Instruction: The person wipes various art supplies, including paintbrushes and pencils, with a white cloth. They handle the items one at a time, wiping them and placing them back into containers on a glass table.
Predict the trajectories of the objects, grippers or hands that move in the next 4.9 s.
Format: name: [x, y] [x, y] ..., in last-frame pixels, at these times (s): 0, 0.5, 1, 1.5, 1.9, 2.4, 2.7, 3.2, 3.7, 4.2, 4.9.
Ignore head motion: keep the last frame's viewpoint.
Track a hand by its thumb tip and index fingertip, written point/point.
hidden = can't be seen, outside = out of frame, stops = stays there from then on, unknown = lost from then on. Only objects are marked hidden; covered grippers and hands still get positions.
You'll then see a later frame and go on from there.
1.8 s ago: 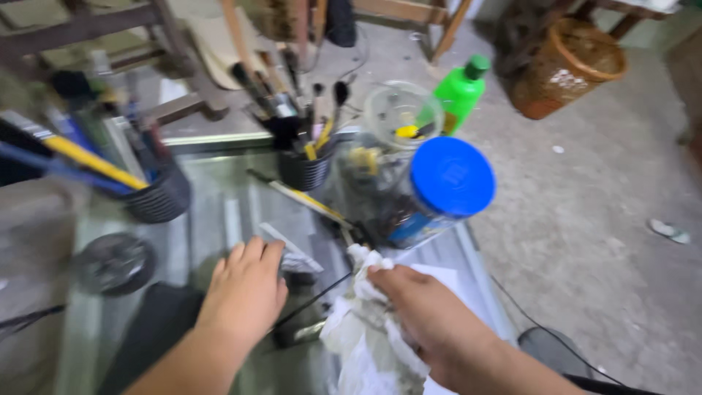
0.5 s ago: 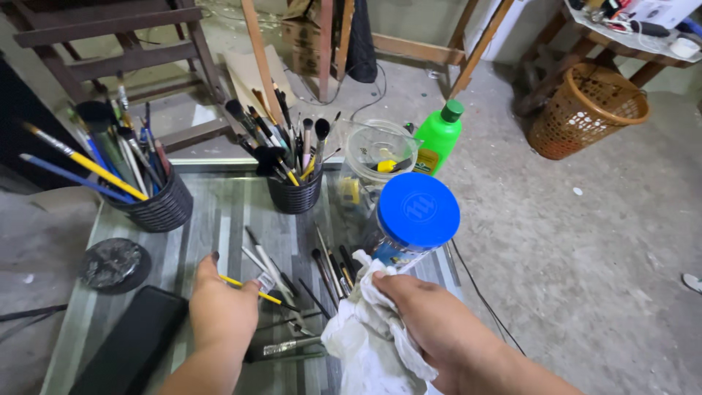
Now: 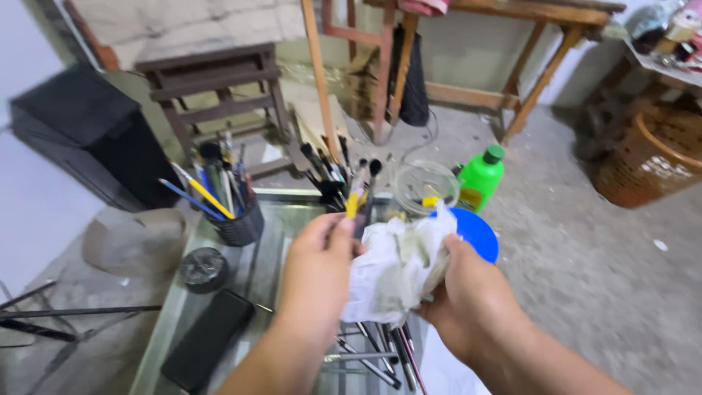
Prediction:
crumpled white cloth: [397, 267] [428, 186] [436, 97] [450, 46] [414, 144] [410, 192] [395, 257] [411, 197] [366, 221] [403, 227] [437, 127]
thin yellow paintbrush: [351, 211] [385, 156] [433, 88] [436, 83] [413, 166] [423, 178] [358, 160] [428, 203] [329, 143] [312, 95] [393, 153]
left hand: [349, 228]/[357, 231] [386, 173]/[400, 189] [421, 144]/[419, 163] [433, 100]/[434, 127] [381, 61]/[343, 86] [386, 63]/[404, 73] [306, 74]/[333, 77] [393, 90]/[408, 108] [294, 26]/[299, 52] [310, 82]/[347, 83] [444, 156]/[443, 153]
right hand: [448, 234]/[410, 237] [459, 168]/[424, 164] [430, 93]/[405, 98] [441, 35]/[401, 44] [406, 93]/[374, 104] [416, 120]/[381, 145] [401, 179]/[364, 209] [400, 107]/[373, 136] [361, 193]/[338, 221] [432, 184]/[396, 198] [466, 89]/[432, 97]

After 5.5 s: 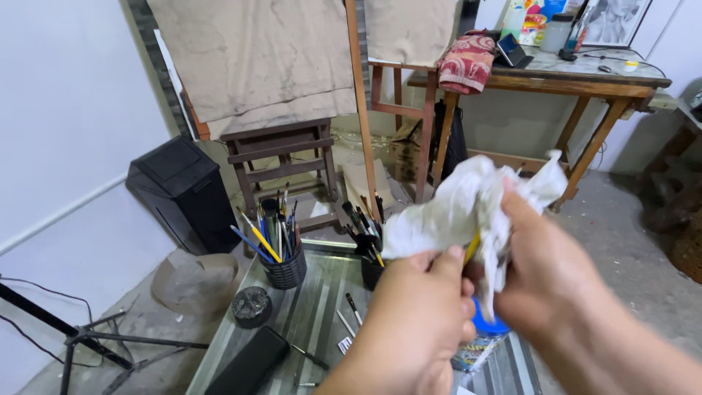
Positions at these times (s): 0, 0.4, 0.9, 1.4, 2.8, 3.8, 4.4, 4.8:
crumpled white cloth: [469, 211] [453, 314] [407, 340] [349, 348] [382, 340] [408, 367] [436, 376] [437, 370]
thin yellow paintbrush: [469, 252] [449, 363] [375, 313] [307, 267] [262, 234] [268, 257] stops
white paper blending stump: [346, 324] [346, 324] [346, 324] [346, 324] [346, 324] [346, 324] [364, 337] [344, 296]
left hand: [455, 252]/[466, 274] [398, 284]/[394, 280] [412, 262]/[412, 274] [314, 239]/[313, 244] [260, 228]/[257, 235] [356, 342]/[343, 343] [374, 360]/[353, 359] [351, 310]/[342, 318]
right hand: [504, 196]/[470, 202] [437, 287]/[419, 300] [409, 306]/[386, 306] [343, 320]/[329, 342] [376, 316]/[368, 340] [403, 338]/[395, 363] [430, 354]/[425, 383] [442, 339]/[430, 363]

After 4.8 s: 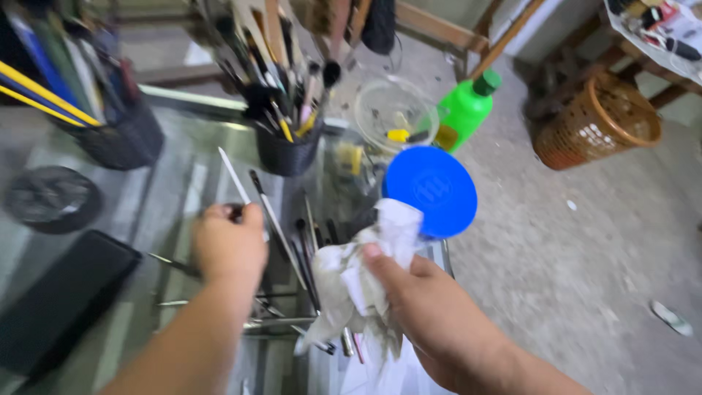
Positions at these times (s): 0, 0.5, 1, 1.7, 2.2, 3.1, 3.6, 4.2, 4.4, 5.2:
crumpled white cloth: [360, 280] [412, 189] [473, 166] [422, 208] [437, 104] [458, 105] [464, 90] [496, 55] [460, 20] [472, 61]
white paper blending stump: [239, 189] [326, 117] [466, 62] outside hidden hidden hidden hidden hidden hidden
left hand: [253, 204]/[240, 213] [385, 157]/[349, 166] [487, 191]/[421, 157] [371, 93]/[343, 115] [402, 162]/[389, 167] [439, 191]/[429, 166] [462, 154]/[450, 189] [517, 126]/[520, 206] [507, 82]/[475, 140] unknown
right hand: [372, 246]/[352, 271] [452, 173]/[381, 159] [533, 164]/[455, 133] [441, 173]/[394, 174] [457, 99]/[397, 93] [470, 89]/[429, 93] [499, 69]/[439, 84] outside [510, 5]/[453, 12] [523, 12]/outside

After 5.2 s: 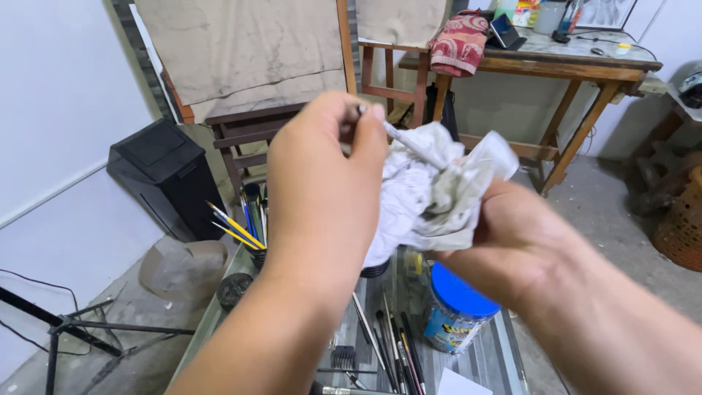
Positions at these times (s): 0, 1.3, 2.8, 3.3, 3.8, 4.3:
crumpled white cloth: [433, 192] [445, 176] [445, 177] [457, 155] [465, 148] [484, 152]
white paper blending stump: [406, 140] [381, 104] [410, 119] [389, 139] [407, 145] [405, 85]
left hand: [389, 117]/[383, 134] [359, 111]/[374, 153] [382, 128]/[391, 177] [387, 144]/[409, 174] [402, 154]/[426, 181] [391, 64]/[444, 91]
right hand: [452, 168]/[424, 149] [469, 143]/[423, 137] [472, 138]/[428, 131] [491, 119]/[435, 115] [519, 106]/[452, 110] [526, 118]/[472, 112]

